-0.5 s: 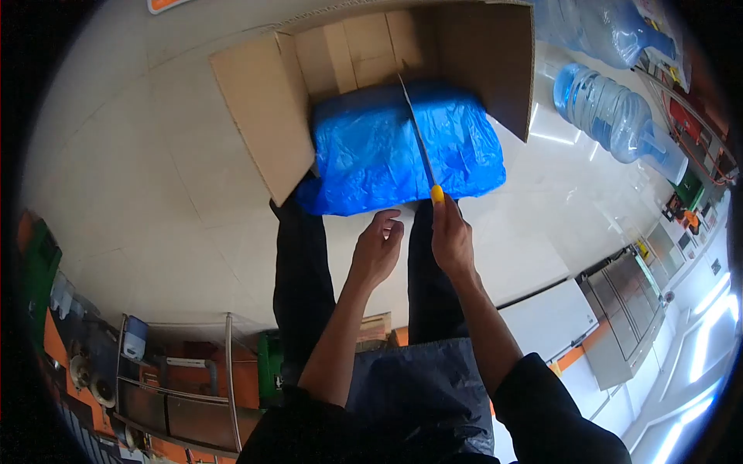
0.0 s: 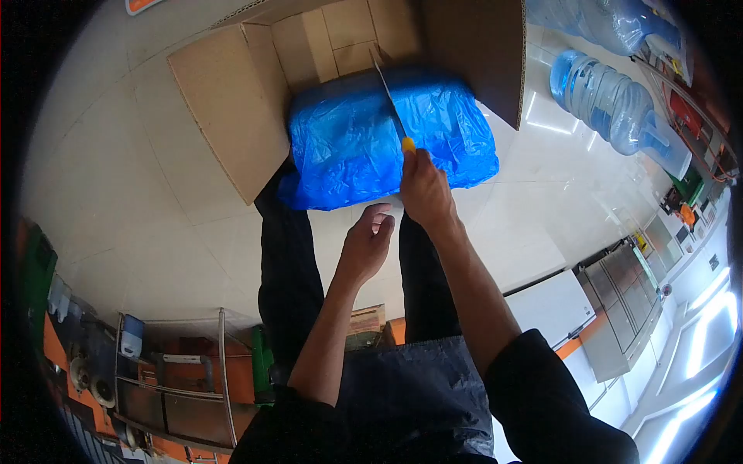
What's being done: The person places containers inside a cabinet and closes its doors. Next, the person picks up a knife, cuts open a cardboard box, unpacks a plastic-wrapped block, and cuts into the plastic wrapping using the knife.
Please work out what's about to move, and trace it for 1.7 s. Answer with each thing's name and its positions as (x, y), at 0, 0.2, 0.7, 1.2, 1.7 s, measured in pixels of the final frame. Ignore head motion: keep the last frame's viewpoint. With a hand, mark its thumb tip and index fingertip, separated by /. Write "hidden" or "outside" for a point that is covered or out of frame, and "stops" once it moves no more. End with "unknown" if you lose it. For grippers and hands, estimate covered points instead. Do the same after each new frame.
knife with yellow handle: (398, 123) (392, 107) (391, 108) (393, 116) (398, 145)
left hand: (390, 218)/(387, 207) (393, 216)/(389, 209) (383, 196)/(383, 190) (406, 135)/(422, 151) (411, 171)/(429, 183)
right hand: (408, 154)/(414, 159) (398, 127)/(405, 138) (395, 135)/(407, 145) (396, 166)/(403, 147) (401, 193)/(412, 180)

